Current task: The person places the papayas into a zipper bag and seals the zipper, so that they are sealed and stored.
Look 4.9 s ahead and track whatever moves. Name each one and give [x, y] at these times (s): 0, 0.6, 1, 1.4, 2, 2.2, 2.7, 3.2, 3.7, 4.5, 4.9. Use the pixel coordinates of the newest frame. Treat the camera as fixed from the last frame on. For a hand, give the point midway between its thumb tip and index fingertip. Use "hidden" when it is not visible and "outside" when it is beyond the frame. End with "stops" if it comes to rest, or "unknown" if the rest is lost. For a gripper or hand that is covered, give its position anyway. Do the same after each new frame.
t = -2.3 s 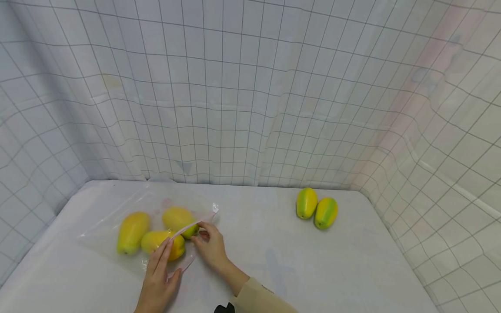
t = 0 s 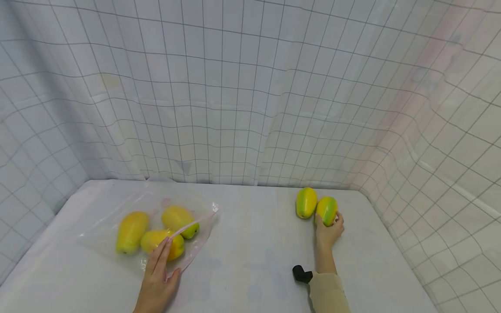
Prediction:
yellow-green papaya: [326, 210] [326, 210] [327, 211] [328, 210] [321, 198] [311, 197] [279, 203] [248, 219] [219, 235] [202, 237] [198, 233]
right hand: [320, 213] [320, 213] [321, 215] [323, 214] [317, 204] [308, 203] [278, 209] [249, 222] [221, 238] [202, 236] [197, 232]

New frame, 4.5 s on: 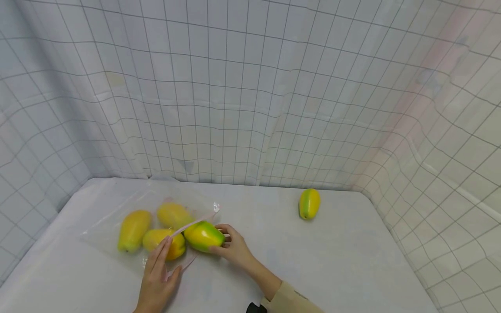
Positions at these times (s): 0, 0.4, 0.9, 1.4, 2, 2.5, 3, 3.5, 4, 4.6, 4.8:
yellow-green papaya: [204, 237] [201, 233] [197, 228] [194, 225] [190, 222] [185, 220] stops
right hand: [204, 236] [199, 231] [196, 229] [194, 230] [192, 228] [189, 229] [195, 228] [249, 205] [297, 199] [302, 206] [302, 205]

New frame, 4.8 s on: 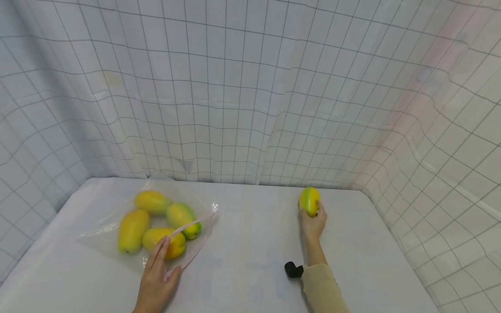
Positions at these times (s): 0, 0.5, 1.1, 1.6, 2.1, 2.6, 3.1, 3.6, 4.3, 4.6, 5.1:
yellow-green papaya: [309, 202] [310, 201] [304, 196] [278, 195] [242, 215] [213, 245] [202, 249] [193, 244] [191, 232] [188, 232] [182, 243]
right hand: [302, 204] [304, 205] [300, 201] [278, 200] [244, 219] [216, 244] [204, 248] [195, 242] [190, 233] [185, 236] [182, 241]

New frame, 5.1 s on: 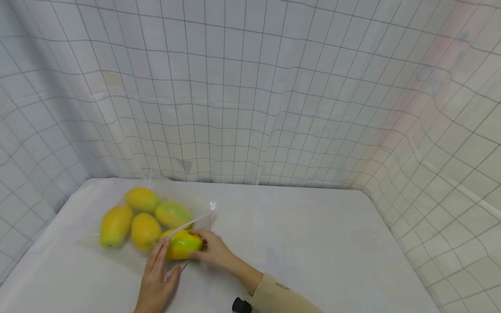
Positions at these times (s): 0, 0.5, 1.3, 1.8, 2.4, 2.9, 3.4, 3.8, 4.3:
yellow-green papaya: [182, 244] [174, 240] [171, 237] stops
left hand: [167, 254] [166, 254] [166, 254] [167, 254] [167, 254] [167, 254] [167, 253] [169, 253] [175, 204]
right hand: [181, 242] [179, 237] [184, 232] [183, 232] [206, 213] stops

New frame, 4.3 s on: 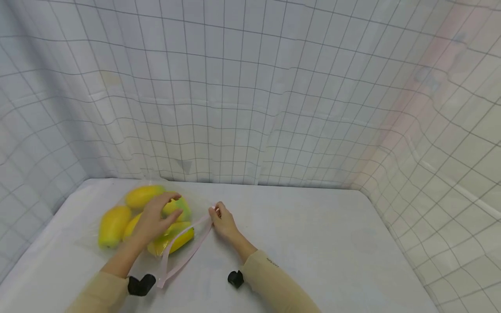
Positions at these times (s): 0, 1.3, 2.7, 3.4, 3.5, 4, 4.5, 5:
yellow papaya with green tip: [144, 197] [144, 197] [146, 196] [145, 200] [144, 200] [143, 203] [143, 205] [144, 207]
yellow-green papaya: [171, 238] [171, 238] [174, 237] [174, 241] [175, 242] [177, 244] [180, 245] [183, 244]
left hand: [174, 204] [204, 204] [192, 189] [190, 182] stops
right hand: [204, 211] [203, 208] [188, 237] [185, 260] [186, 263] [188, 277] [192, 280] [201, 236]

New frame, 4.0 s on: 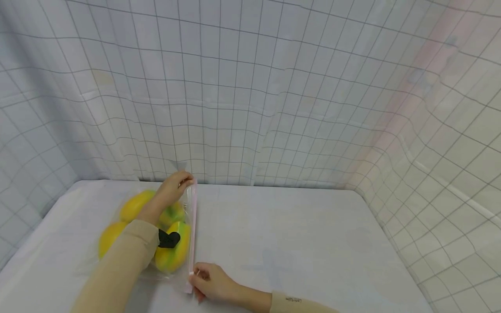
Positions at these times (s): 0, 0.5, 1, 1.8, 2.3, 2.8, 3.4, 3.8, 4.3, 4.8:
clear zipper bag: [146, 234] [149, 234] [150, 234] [151, 234] [151, 234] [150, 235] [150, 235] [152, 234] [182, 227] [216, 228]
yellow papaya with green tip: [137, 205] [137, 207] [138, 210] [138, 210] [138, 210] [138, 210] [138, 210] [139, 209] [161, 204] [190, 204]
yellow-green papaya: [172, 214] [173, 215] [171, 213] [171, 213] [171, 213] [171, 213] [171, 213] [171, 211] [194, 205] [222, 206]
yellow-green papaya: [173, 247] [175, 248] [178, 247] [178, 247] [178, 247] [178, 247] [178, 247] [180, 247] [209, 238] [240, 239]
left hand: [186, 182] [187, 183] [186, 183] [185, 183] [152, 181] [102, 208] [112, 218] [113, 217] [138, 213] [171, 215]
right hand: [184, 281] [188, 284] [197, 238] [192, 215] [192, 216] [192, 216] [192, 217] [195, 215] [222, 206] [251, 208]

